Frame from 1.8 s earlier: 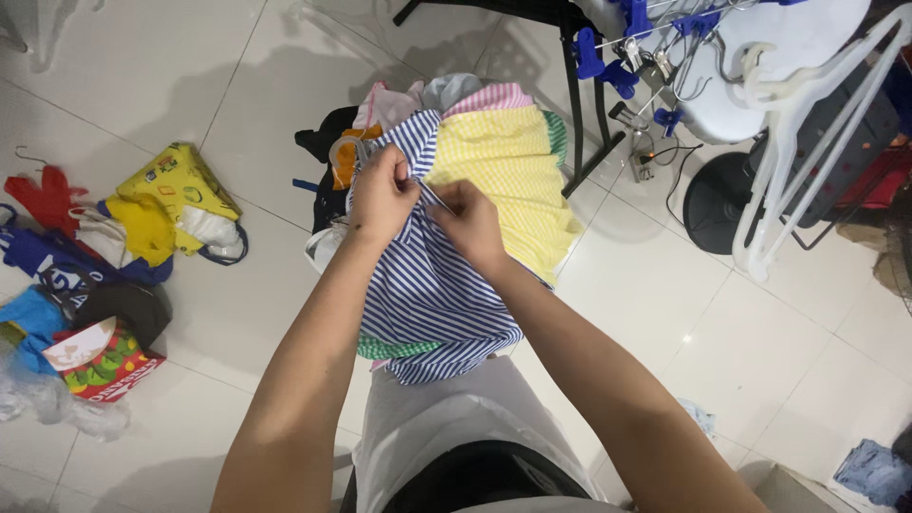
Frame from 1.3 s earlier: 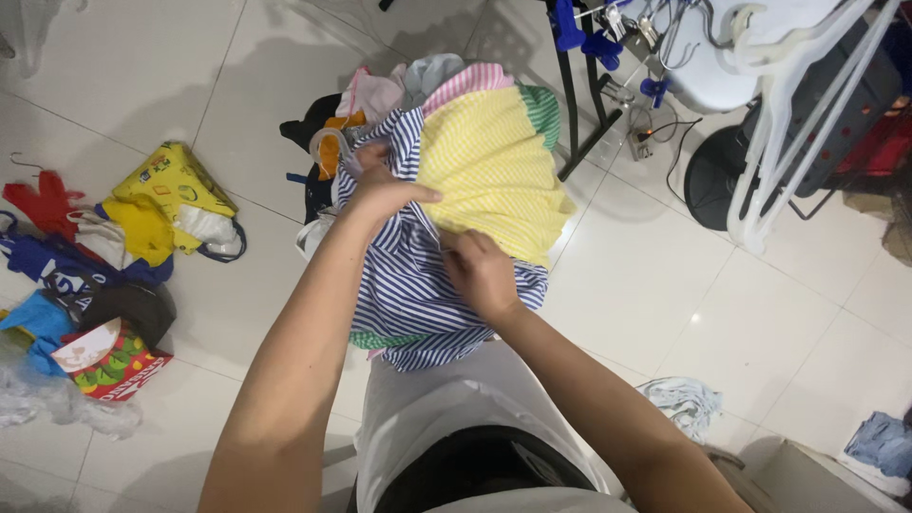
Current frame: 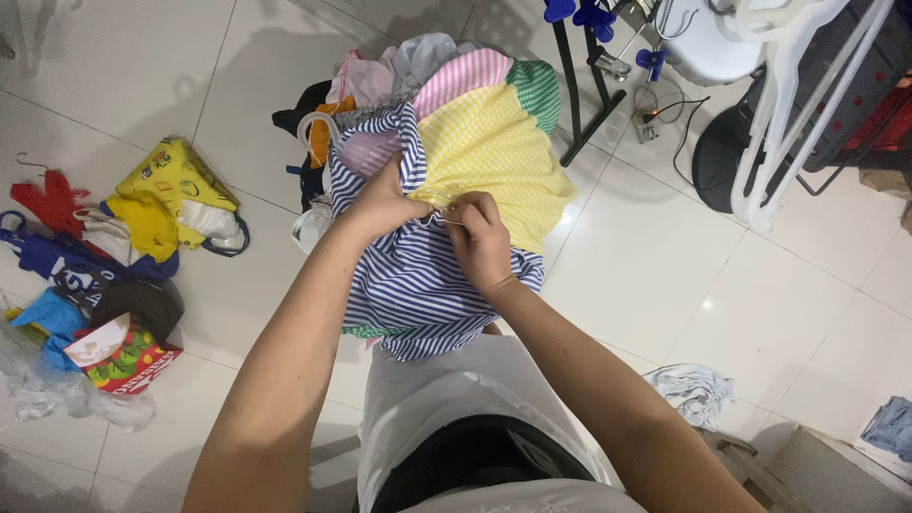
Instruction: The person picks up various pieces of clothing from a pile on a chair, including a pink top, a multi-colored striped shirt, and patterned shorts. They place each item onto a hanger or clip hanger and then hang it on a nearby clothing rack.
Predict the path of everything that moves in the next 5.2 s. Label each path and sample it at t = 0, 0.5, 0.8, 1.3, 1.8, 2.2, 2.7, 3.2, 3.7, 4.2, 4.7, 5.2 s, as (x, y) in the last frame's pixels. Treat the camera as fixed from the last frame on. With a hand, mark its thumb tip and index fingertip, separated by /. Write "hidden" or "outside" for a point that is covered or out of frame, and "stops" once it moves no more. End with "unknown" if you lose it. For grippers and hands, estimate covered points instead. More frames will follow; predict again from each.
multi-colored striped shirt: (445, 207) (444, 209) (443, 209) (442, 210) (440, 216) (419, 234) (343, 384) outside outside outside outside outside
white plastic hanger: (318, 130) (318, 130) (318, 130) (318, 130) (318, 130) (293, 162) (4, 329) hidden hidden hidden outside outside
left hand: (430, 208)/(421, 157) (431, 206)/(417, 149) (428, 206)/(416, 148) (428, 205)/(415, 145) (423, 197)/(391, 145) (338, 246)/(314, 240) (203, 399)/(166, 382) outside outside outside outside outside
right hand: (446, 221)/(448, 215) (443, 213)/(447, 207) (438, 214)/(445, 203) (435, 207)/(443, 194) (431, 212)/(440, 207) (429, 246)/(440, 228) (341, 208)/(424, 159) unknown

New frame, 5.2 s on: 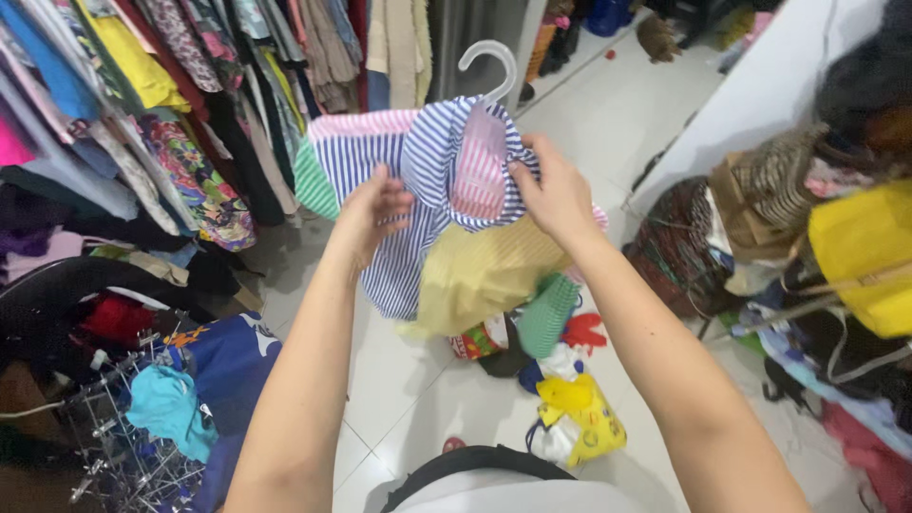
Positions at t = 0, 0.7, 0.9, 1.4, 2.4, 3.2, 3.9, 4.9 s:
multi-colored striped shirt: (449, 228) (466, 237) (472, 243) (459, 234) (412, 235) (405, 231) (402, 193) (400, 199)
white plastic hanger: (493, 88) (432, 141) (405, 141) (433, 121) (433, 121) (387, 104) (389, 21) (319, 12)
left hand: (382, 167)/(401, 184) (406, 176)/(389, 151) (373, 153)/(365, 132) (406, 173)/(359, 150) (397, 196)/(373, 189) (359, 186)/(338, 196) (322, 161)/(303, 146) (295, 144)/(274, 139)
right hand: (513, 166)/(522, 142) (488, 174)/(490, 156) (470, 195)/(474, 175) (483, 164)/(490, 146) (466, 137)/(458, 153) (474, 159)/(491, 136) (491, 88)/(491, 66) (501, 86)/(507, 43)

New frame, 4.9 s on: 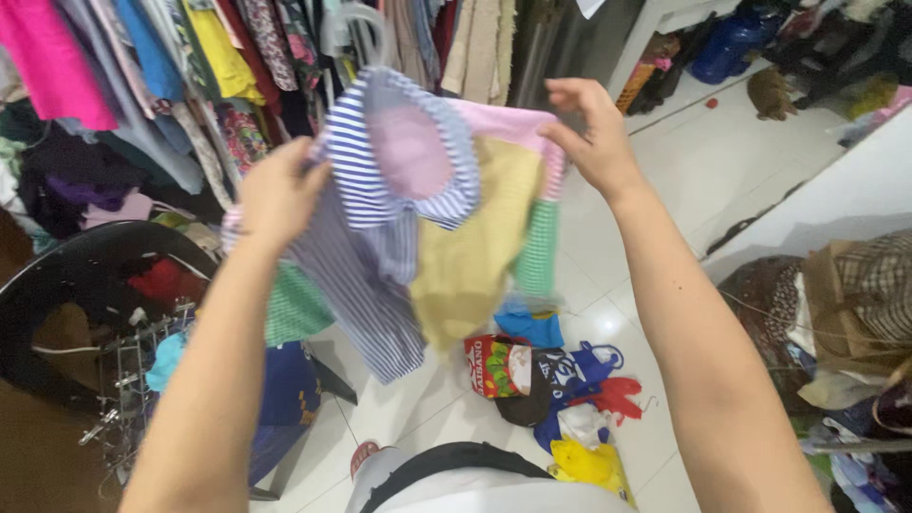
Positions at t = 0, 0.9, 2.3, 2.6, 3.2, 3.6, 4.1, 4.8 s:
multi-colored striped shirt: (420, 228) (410, 221) (455, 196) (468, 203) (466, 136) (502, 108) (500, 61) (423, 81)
white plastic hanger: (368, 50) (387, 66) (455, 21) (445, 26) (520, 53) (568, 5) outside outside
left hand: (333, 163)/(316, 156) (319, 132)/(295, 123) (196, 64)/(196, 56) (308, 84)/(316, 51) (427, 60)/(433, 54) outside outside outside
right hand: (540, 132)/(551, 91) (508, 130)/(514, 110) (532, 130)/(545, 118) (546, 139)/(553, 125) (532, 121)/(526, 78) (566, 66)/(575, 41) (579, 2)/outside (526, 19)/(517, 1)

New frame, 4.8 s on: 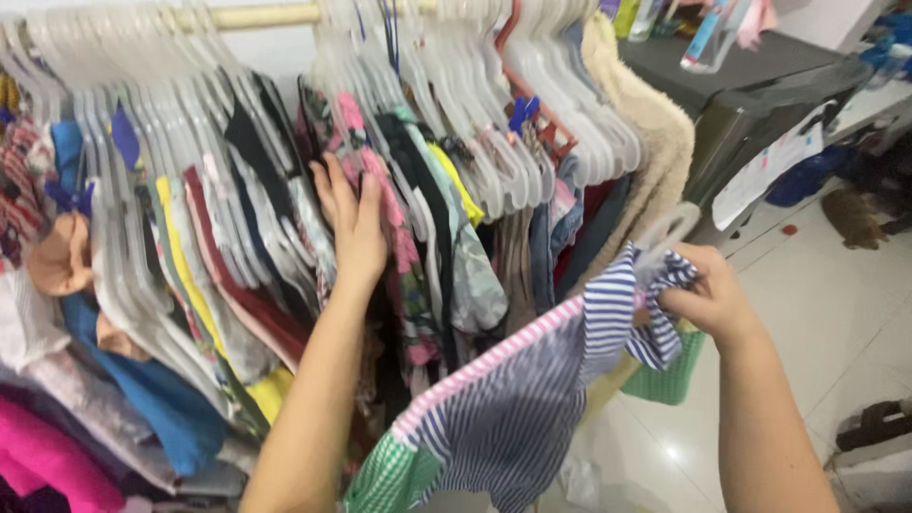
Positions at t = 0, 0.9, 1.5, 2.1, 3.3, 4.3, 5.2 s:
multi-colored striped shirt: (542, 385) (611, 347) (632, 328) (567, 282) (551, 368) (280, 448) (264, 272)
white plastic hanger: (661, 245) (628, 205) (615, 201) (585, 178) (525, 275) (207, 190) (204, 77)
bunch of assorted tops on white hangers: (228, 271) (239, 284) (278, 252) (361, 244) (357, 223) stops
bunch of hanging pink, denim and white clothes: (93, 342) (93, 342) (93, 342) (93, 342) (116, 272) (13, 328) (116, 282)
bunch of hanging floral and dark tops: (413, 228) (373, 247) (373, 247) (450, 226) (445, 189) stops
left hand: (377, 187)/(334, 159) (221, 96)/(154, 95) (223, 29)/(174, 40) (354, 17)/(322, 43) (289, 241)/(323, 228) (163, 290)/(189, 279) (276, 329)/(287, 291)
right hand: (669, 301)/(648, 278) (658, 270)/(668, 244) (655, 249)/(658, 176) (612, 201)/(614, 151) (585, 324)/(553, 292) (274, 249)/(266, 245) (278, 141)/(269, 113)

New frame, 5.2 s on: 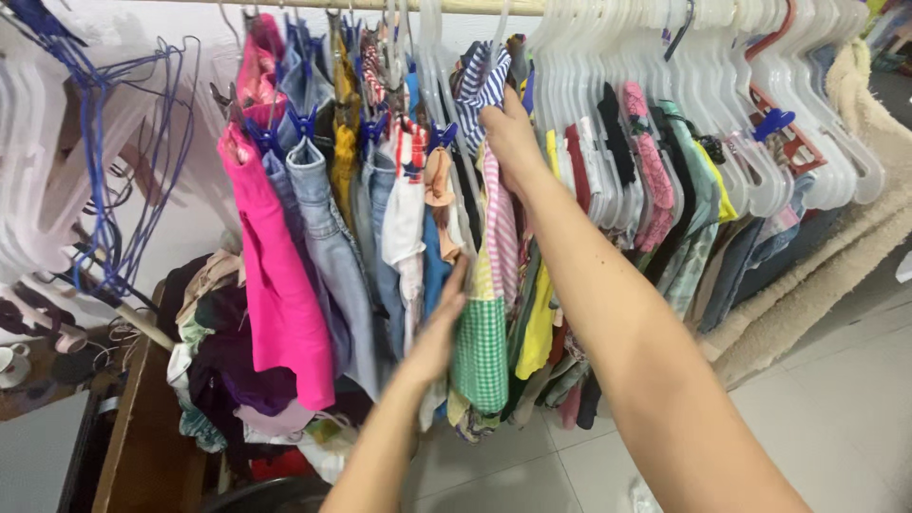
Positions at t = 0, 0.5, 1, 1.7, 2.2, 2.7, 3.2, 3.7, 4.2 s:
multi-colored striped shirt: (484, 249) (490, 246) (529, 270) (590, 218) (580, 242) (488, 241) stops
white plastic hanger: (496, 46) (456, 61) (489, 72) (581, 39) (594, 60) (575, 70) stops
bunch of assorted tops on white hangers: (577, 192) (577, 192) (577, 192) (577, 192) (577, 192) (632, 258) (629, 243) (591, 252) (540, 217)
bunch of hanging pink, denim and white clothes: (349, 235) (317, 273) (317, 273) (242, 319) (382, 284) (314, 293) (330, 282) (311, 295) (345, 259)
left hand: (462, 304)/(463, 267) (552, 323)/(560, 297) (480, 192)/(470, 176) (397, 215)/(360, 193) (454, 292)/(449, 281) (176, 260)/(176, 250) (205, 152)/(229, 140) (225, 132)/(237, 112) (231, 78)/(286, 95)
right hand: (483, 115)/(476, 85) (468, 133)/(457, 105) (478, 147)/(475, 114) (547, 121)/(525, 91) (536, 137)/(532, 100) (530, 44)/outside (634, 35)/(639, 32) (591, 35)/(586, 53) outside

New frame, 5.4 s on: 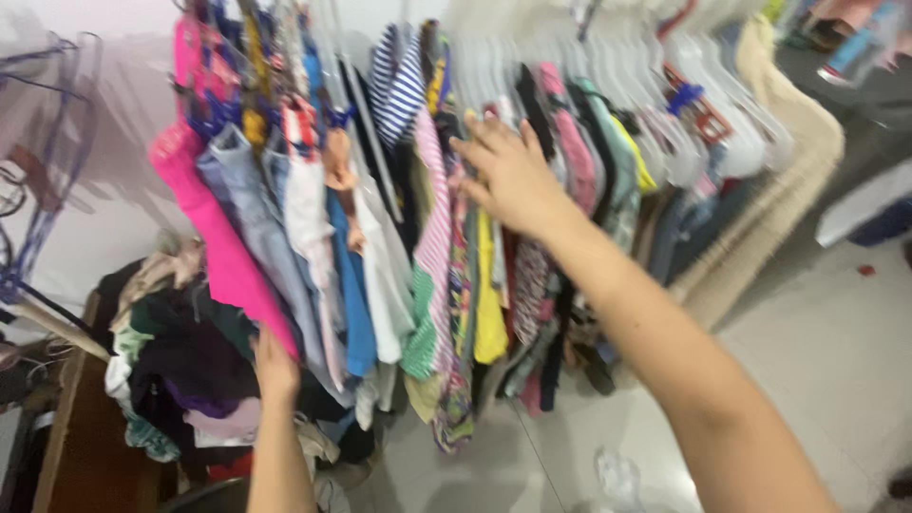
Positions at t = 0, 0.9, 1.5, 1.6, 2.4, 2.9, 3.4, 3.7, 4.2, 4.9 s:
left hand: (278, 338)/(269, 319) (900, 484)/(881, 417) outside unknown
right hand: (453, 190)/(453, 146) outside unknown

